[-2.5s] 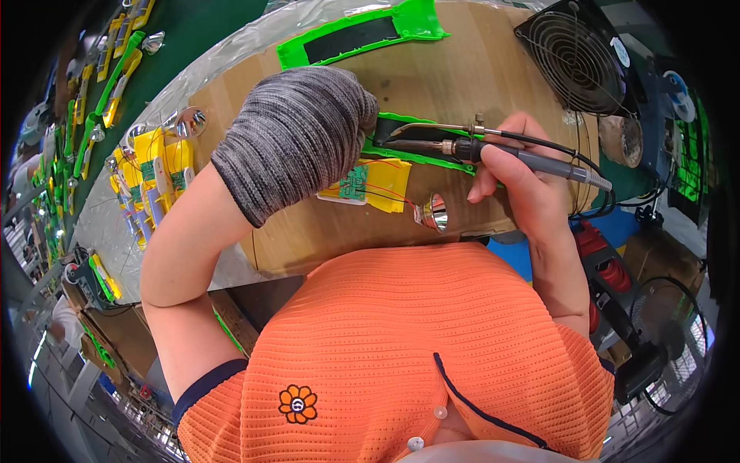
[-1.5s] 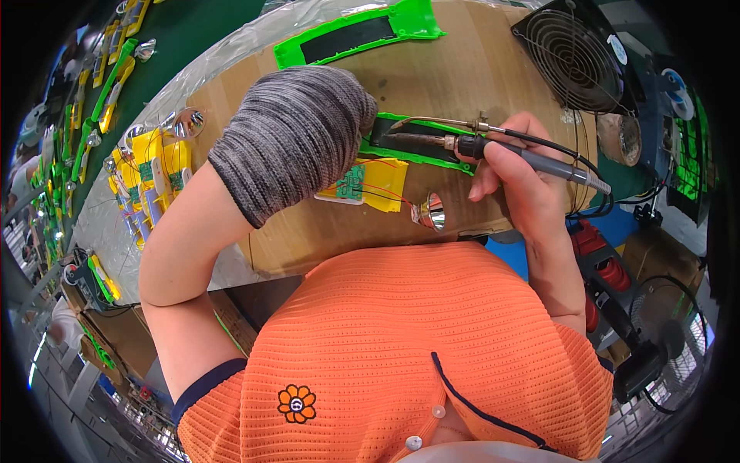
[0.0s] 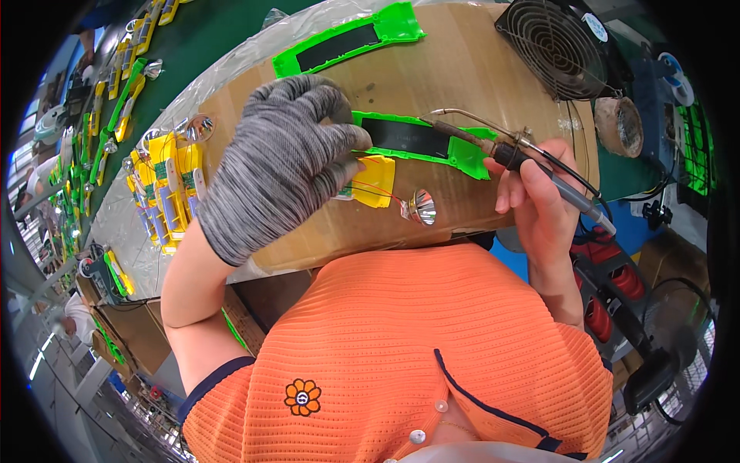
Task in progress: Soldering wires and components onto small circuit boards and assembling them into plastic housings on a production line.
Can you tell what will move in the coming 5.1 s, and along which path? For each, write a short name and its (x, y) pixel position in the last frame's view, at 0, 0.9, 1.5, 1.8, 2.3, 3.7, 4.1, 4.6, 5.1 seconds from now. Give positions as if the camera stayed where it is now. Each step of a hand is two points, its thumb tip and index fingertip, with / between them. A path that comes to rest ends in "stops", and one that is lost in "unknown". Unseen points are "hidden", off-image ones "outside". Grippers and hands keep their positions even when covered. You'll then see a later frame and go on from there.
soldering iron with gray handle: (523, 166) (519, 179) (513, 184) (518, 179) (520, 177) (501, 158) (505, 173) (474, 206) (464, 213)
green housing with black panel: (410, 139) (415, 139) (419, 140) (420, 141) (420, 139) (374, 133) (344, 139) stops
left hand: (348, 160)/(358, 138) (392, 147)/(393, 137) (399, 149)/(396, 142) (401, 143)/(395, 138) (399, 144)/(394, 138) (356, 149)/(349, 139) (236, 207)/(254, 182) (324, 209)/(331, 195) (322, 200)/(331, 185)
right hand: (524, 166)/(529, 157) (512, 180)/(523, 170) (502, 189)/(515, 177) (509, 182)/(520, 171) (502, 180)/(514, 170) (507, 152)/(506, 150) (511, 175)/(517, 162) (480, 207)/(486, 190) (455, 211)/(466, 201)

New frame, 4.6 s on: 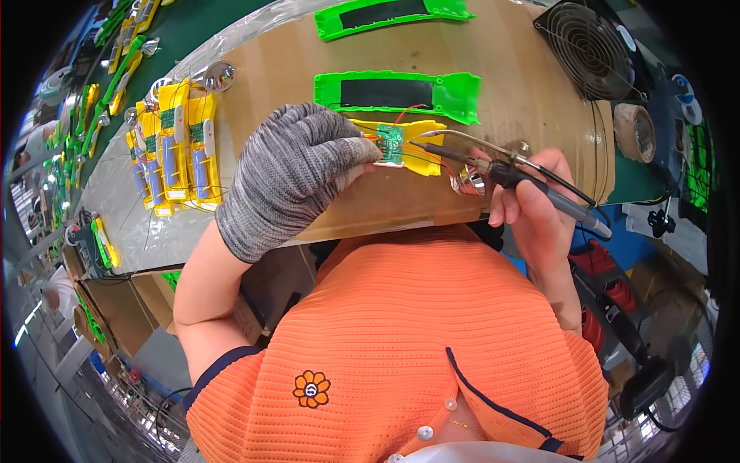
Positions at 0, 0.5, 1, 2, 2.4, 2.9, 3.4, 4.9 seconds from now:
soldering iron with gray handle: (517, 182) (507, 187) (502, 185) (554, 148) (565, 155) (564, 150) (572, 153) (566, 149)
green housing with black panel: (395, 94) (395, 94) (395, 94) (395, 94) (409, 122) outside outside outside
yellow housing with circuit board: (384, 145) (389, 143) (390, 143) (381, 143) (392, 163) outside (192, 6) (192, 6)
yellow housing with circuit board: hidden hidden hidden hidden hidden outside outside (133, 181)
left hand: (361, 166)/(373, 151) (360, 157)/(372, 142) (360, 153)/(373, 136) (355, 123)/(364, 103) (348, 177)/(388, 117) outside outside (120, 21)/(121, 15)
right hand: (524, 182)/(528, 168) (499, 184)/(508, 176) (490, 186)/(501, 175) (557, 146)/(557, 140) (570, 152)/(572, 154) (570, 149)/(571, 153) (581, 152)/(577, 161) (577, 148)/(575, 153)

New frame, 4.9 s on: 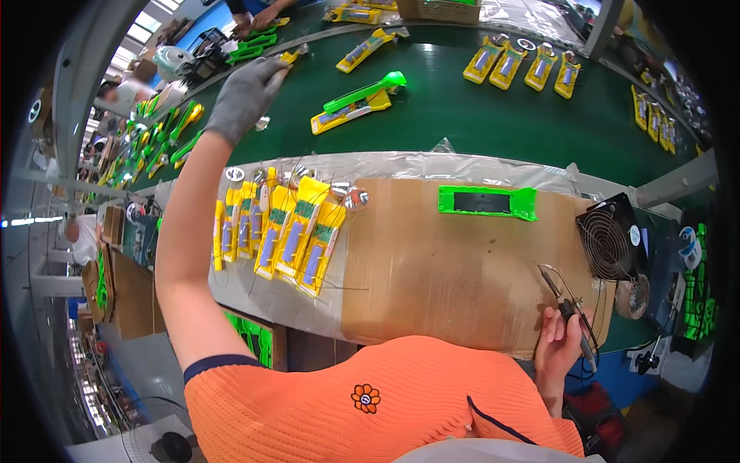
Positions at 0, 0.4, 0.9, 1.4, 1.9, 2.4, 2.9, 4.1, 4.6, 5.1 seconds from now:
soldering iron with gray handle: (570, 315) (568, 323) (577, 321) (577, 329) (528, 342) (526, 338) (529, 341) (520, 336) (565, 327) (576, 325)
green housing with black panel: (487, 203) (487, 203) (487, 203) (485, 250) (483, 245) (483, 245) (483, 245) (483, 245) (483, 245) (498, 265)
yellow housing with circuit board: (364, 50) (368, 38) (468, 293) (467, 292) (458, 301) (459, 300) (462, 301) (459, 300) (460, 300) (458, 305)
left hand: (280, 77)/(279, 69) (354, 56)/(347, 50) (434, 291)/(461, 264) (447, 267)/(467, 248) (442, 302)/(457, 288) (447, 307)/(452, 296) (449, 303)/(457, 294) (449, 301)/(458, 291) (447, 305)/(458, 294) (472, 267)/(482, 259)
right hand: (577, 315)/(575, 318) (572, 320)/(572, 320) (583, 322)/(583, 318) (584, 331)/(582, 327) (531, 346)/(538, 335) (526, 339)/(534, 333) (531, 341)/(541, 334) (515, 335)/(524, 329) (569, 323)/(573, 322) (582, 325)/(580, 328)

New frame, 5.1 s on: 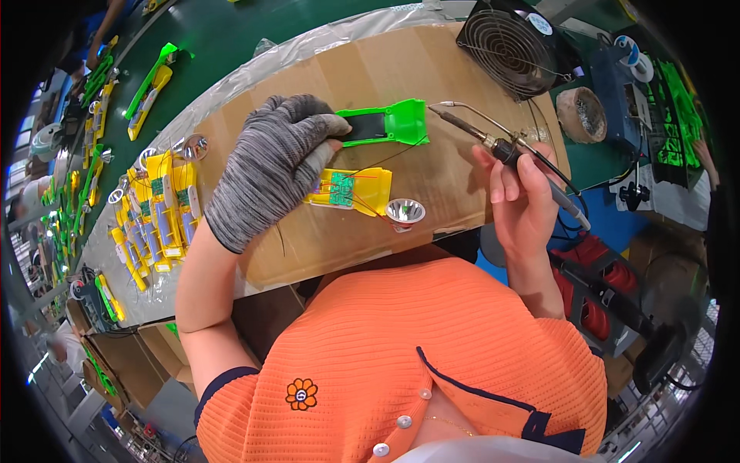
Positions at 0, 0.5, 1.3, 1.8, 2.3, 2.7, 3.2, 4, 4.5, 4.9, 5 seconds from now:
soldering iron with gray handle: (517, 162) (515, 158) (474, 156) (460, 157) (463, 154) (487, 154) (489, 155) (495, 167) stops
green housing with black panel: (363, 126) (367, 124) (397, 156) (396, 156) (398, 157) (402, 158) (402, 153) stops
left hand: (332, 144)/(341, 129) (401, 211)/(412, 203) (342, 154)/(346, 147) (344, 154)/(347, 149) (344, 155)/(347, 149) (343, 156)/(347, 150) (345, 177)/(355, 159) (374, 164)/(374, 155) stops
right hand: (526, 158)/(525, 164) (511, 148)/(518, 150) (472, 151)/(476, 145) (448, 157)/(457, 151) (450, 152)/(458, 150) (487, 152)/(493, 143) (488, 151)/(493, 147) (494, 165)/(500, 156) (478, 174)/(488, 167) (481, 169)/(489, 161) (480, 168)/(489, 160)

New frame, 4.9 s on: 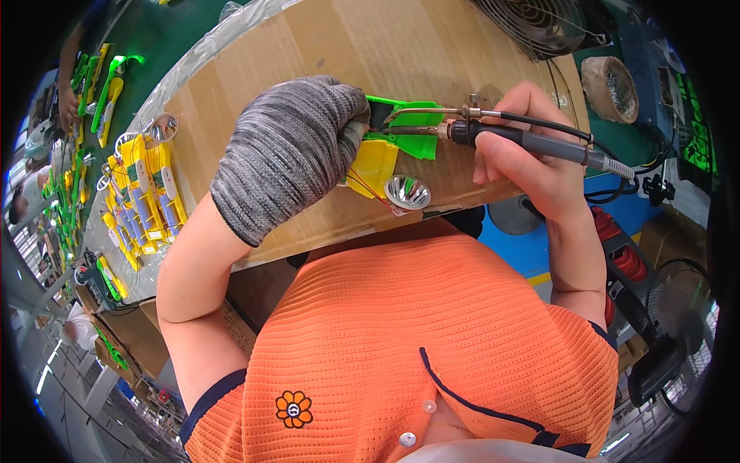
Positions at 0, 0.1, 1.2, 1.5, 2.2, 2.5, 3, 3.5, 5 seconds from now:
soldering iron with gray handle: (497, 137) (497, 137) (475, 101) (483, 109) (462, 163) (455, 179) (440, 196) (436, 196) (525, 122)
green housing with black panel: (379, 117) (379, 117) (350, 106) (349, 106) (315, 112) (315, 112) (315, 112) (315, 112) (138, 52)
yellow housing with circuit board: (367, 169) (367, 169) (367, 169) (367, 169) (307, 157) (321, 157) (324, 156) (323, 156) (141, 66)
left hand: (356, 126)/(352, 114) (356, 125)/(352, 114) (327, 118)/(324, 111) (325, 121)/(322, 111) (259, 201)/(264, 188) (295, 187)/(295, 172) (292, 179)/(297, 165) (292, 176)/(297, 165) (131, 89)/(129, 51)
right hand: (482, 140)/(494, 131) (481, 139)/(493, 130) (481, 98)/(482, 100) (488, 96)/(489, 107) (469, 165)/(476, 150) (458, 180)/(472, 165) (425, 202)/(445, 183) (420, 205)/(437, 183) (530, 120)/(532, 121)

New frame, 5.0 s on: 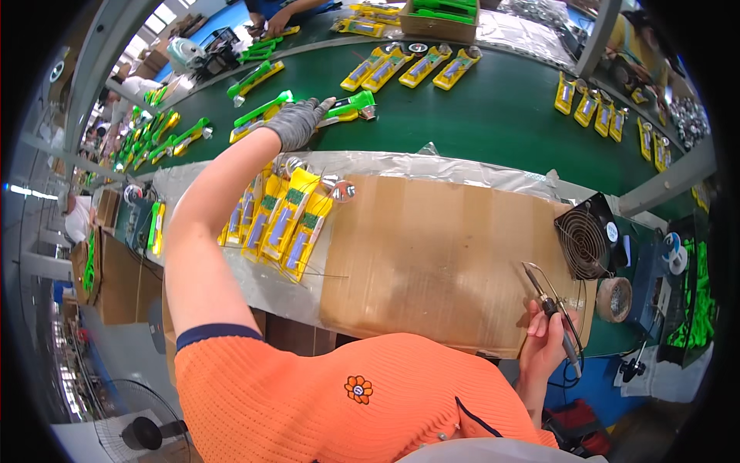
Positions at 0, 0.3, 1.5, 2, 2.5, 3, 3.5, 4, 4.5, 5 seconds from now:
soldering iron with gray handle: (554, 315) (562, 305) (563, 297) (561, 300) (563, 301) (566, 319) (563, 319) (563, 319) (560, 319) (554, 323)
green housing with black panel: (345, 106) (315, 111) stops
yellow housing with circuit board: (336, 118) (304, 125) stops
bunch of green housings: hidden (222, 328) (218, 325) (220, 319) (179, 326) (453, 237) (448, 243) stops
yellow housing with circuit board: (363, 69) (363, 69) (363, 69) (363, 69) (363, 69) (363, 69) (363, 69) (363, 69) (351, 60) (348, 42)
left hand: (315, 126)/(335, 95) (219, 151)/(219, 116) (237, 330)/(200, 306) (244, 330)/(204, 307) (195, 321)/(169, 317) (420, 272)/(453, 214) (365, 174)/(373, 157) (300, 98)/(300, 92) (352, 69)/(346, 65) (339, 67)/(328, 54)
right hand: (557, 314)/(558, 315) (566, 311)/(562, 318) (570, 301)/(560, 318) (565, 301)/(562, 307) (570, 302)/(563, 316) (569, 322)/(568, 325) (567, 321)/(567, 322) (567, 321)/(566, 319) (564, 319)/(564, 322) (555, 318)/(559, 320)

